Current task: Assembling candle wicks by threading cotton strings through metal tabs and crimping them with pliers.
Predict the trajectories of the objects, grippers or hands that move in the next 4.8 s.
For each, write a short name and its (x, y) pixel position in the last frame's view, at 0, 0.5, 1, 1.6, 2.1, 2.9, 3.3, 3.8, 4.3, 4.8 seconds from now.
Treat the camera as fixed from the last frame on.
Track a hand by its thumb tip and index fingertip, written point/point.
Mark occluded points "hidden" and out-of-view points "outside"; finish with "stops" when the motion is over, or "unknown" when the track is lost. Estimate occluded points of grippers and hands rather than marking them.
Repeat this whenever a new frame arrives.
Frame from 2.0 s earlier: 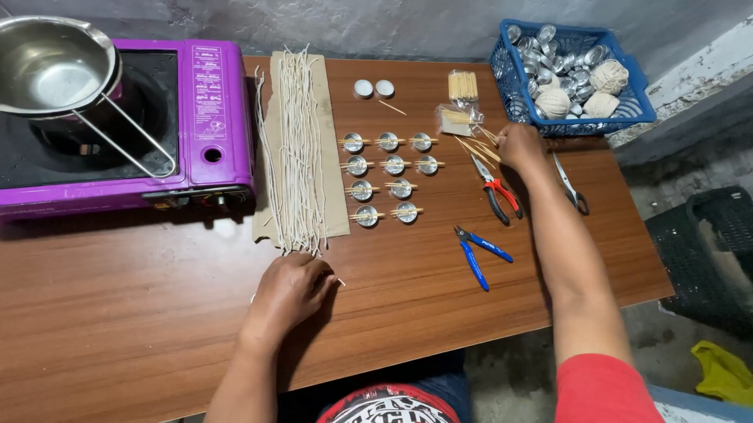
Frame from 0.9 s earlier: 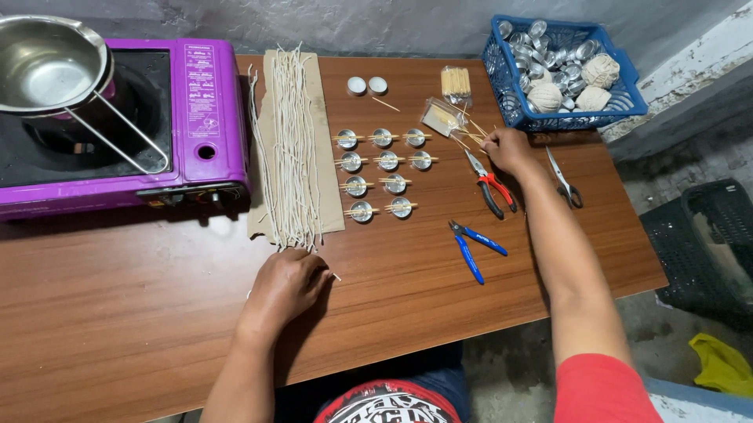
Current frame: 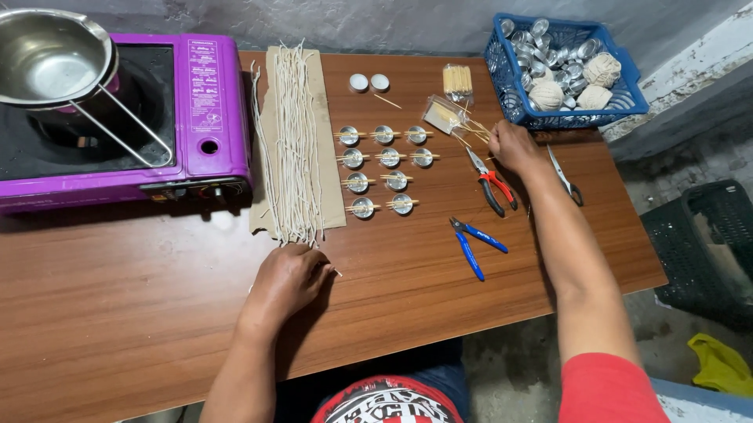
pair of wooden toothpicks: hidden hidden hidden (497, 141) (450, 155) (373, 225) (370, 247) (370, 252) (367, 251) (365, 249)
loose pile of toothpicks: (476, 132) (484, 134) (489, 139) (486, 136) (490, 141) stops
left hand: (326, 270)/(321, 268) (324, 268)/(320, 266) (325, 269)/(321, 266) (325, 269)/(321, 265) (343, 253)/(342, 248) (347, 232)/(350, 225) (364, 255)/(362, 239) (366, 259)/(360, 241) (357, 262)/(361, 255) (357, 259)/(358, 232)
right hand: (491, 140)/(497, 142) (492, 133)/(492, 130) (501, 135)/(501, 133) (499, 147)/(500, 152) (464, 164)/(458, 161) (378, 232)/(373, 229) (381, 243)/(373, 241) (374, 256)/(371, 243) (381, 251)/(378, 241) (381, 254)/(377, 247)

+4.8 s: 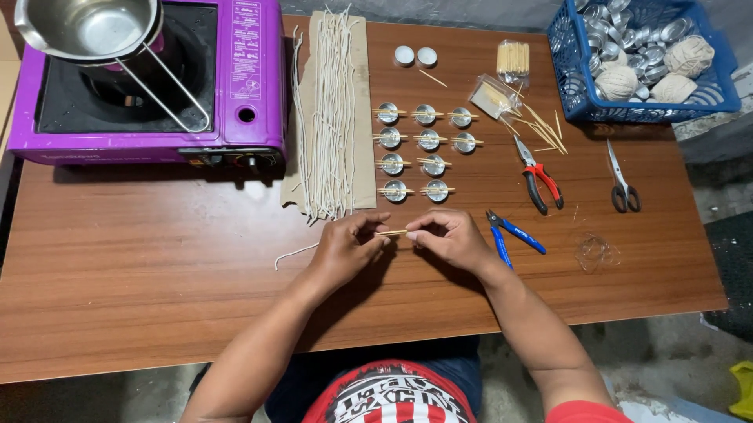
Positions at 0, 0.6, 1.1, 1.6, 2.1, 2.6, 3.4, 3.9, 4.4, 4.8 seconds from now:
left hand: (386, 242)/(389, 214) (397, 243)/(393, 224) (397, 242)/(395, 225) (389, 235)/(393, 222) (390, 237)/(394, 231) (387, 237)/(391, 235) (379, 237)/(381, 238) stops
right hand: (411, 239)/(407, 232) (412, 232)/(407, 229) (413, 232)/(411, 233) (411, 233)/(410, 225) (409, 232)/(403, 228) (406, 235)/(399, 233) (513, 239)/(517, 231) (502, 230)/(507, 226) (555, 213)/(550, 203) (610, 213)/(611, 207)

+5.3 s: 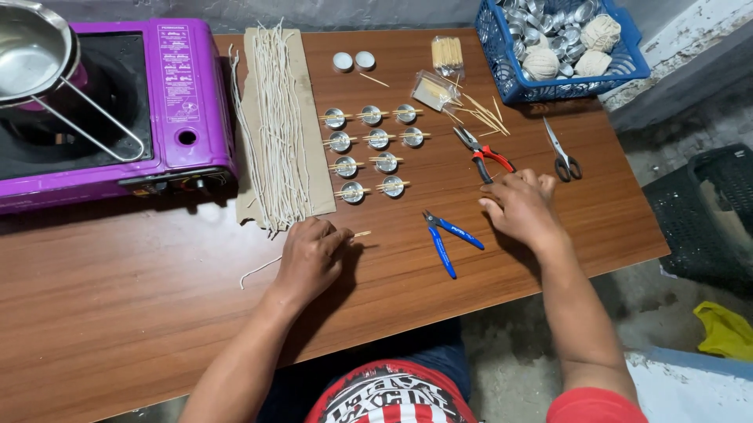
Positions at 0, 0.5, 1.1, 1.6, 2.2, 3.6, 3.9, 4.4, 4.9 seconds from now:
pair of wooden toothpicks: (358, 235) (356, 233) (360, 232) (368, 238) (371, 242) (372, 250) (378, 256) (378, 277) (371, 263)
coil of thin wire: (545, 225) (545, 225) (545, 225) (497, 242) (494, 242) (488, 250) stops
left hand: (346, 240)/(346, 242) (345, 239)/(345, 240) (349, 238)/(350, 239) (358, 247)/(358, 244) (364, 249)/(365, 244) (364, 257)/(370, 254) (374, 262)/(377, 257) (370, 281)/(371, 281) (367, 266)/(363, 271)
right hand: (487, 205)/(489, 193) (462, 199)/(463, 200) (450, 207)/(456, 207) (382, 250)/(386, 251) (376, 252)/(375, 252) (374, 259)/(371, 255) (379, 262)/(377, 263) (382, 270)/(382, 267) (376, 264)/(379, 264)

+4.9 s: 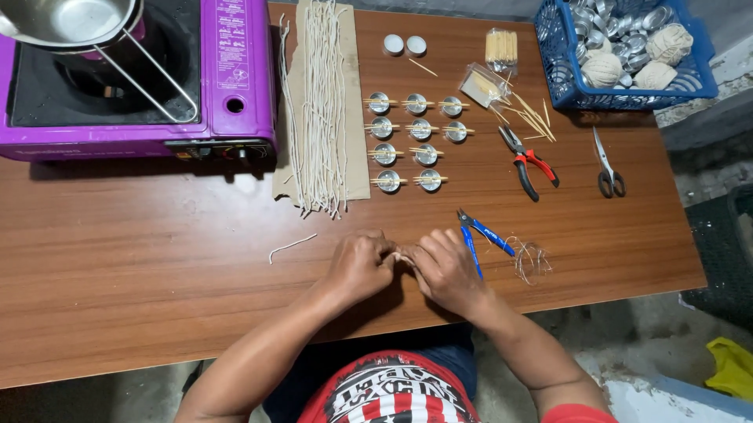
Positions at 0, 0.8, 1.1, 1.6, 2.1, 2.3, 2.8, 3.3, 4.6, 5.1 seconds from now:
pair of wooden toothpicks: (400, 255) (413, 260) (414, 280) (408, 256) (416, 263) (415, 275) (405, 270) (413, 249) (412, 233) (409, 231)
blue-handled cutters: (479, 235) (479, 235) (479, 235) (479, 235) (479, 235) (479, 235) (479, 235) (479, 235) (451, 264) (452, 295)
coil of thin wire: (532, 261) (533, 262) (532, 263) (527, 260) (529, 262) (532, 262) (528, 262) (529, 262) (539, 241) (539, 241)
left hand: (395, 258)/(389, 262) (407, 270)/(410, 261) (404, 282)/(406, 281) (398, 261)/(401, 262) (408, 272)/(411, 264) (405, 280)/(410, 276) (405, 270)/(402, 273) (404, 256)/(409, 251) (405, 242)/(406, 234) (403, 240)/(406, 234)
right hand: (407, 257)/(410, 258) (417, 261)/(415, 261) (418, 263)/(418, 261) (408, 267)/(407, 264) (415, 266)/(416, 269) (418, 271)/(413, 270) (407, 269)/(413, 270) (416, 268)/(415, 264) (458, 286)/(462, 276) (452, 306)/(431, 315)

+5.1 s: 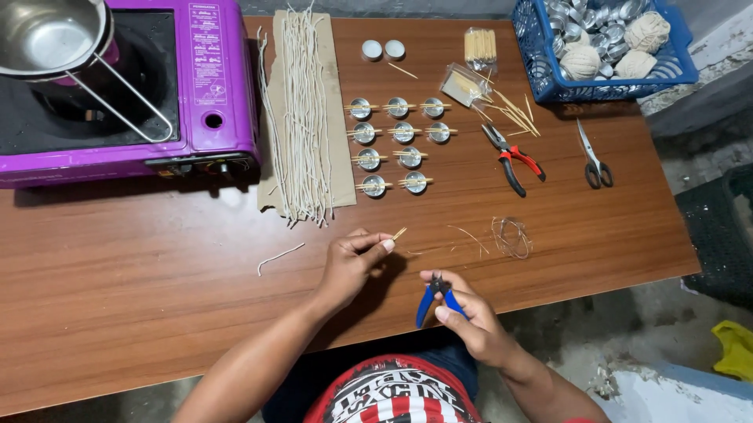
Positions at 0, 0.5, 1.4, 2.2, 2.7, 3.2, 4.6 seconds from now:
pair of wooden toothpicks: (397, 235) (387, 224) (392, 226) (390, 225) (385, 223) (387, 225) (384, 240)
blue-handled cutters: (439, 297) (397, 273) (399, 272) (481, 222) (495, 205) (497, 212) (497, 212)
left hand: (391, 244)/(394, 238) (384, 233)/(386, 231) (388, 235)/(390, 232) (387, 237)/(386, 228) (384, 235)/(383, 226) (380, 237)/(380, 229) (375, 244)/(380, 238)
right hand: (441, 308)/(421, 318) (402, 281)/(380, 280) (399, 267)/(386, 286) (476, 218)/(469, 234) (484, 221)/(502, 219) (461, 221)/(462, 220) (392, 237)/(389, 237)

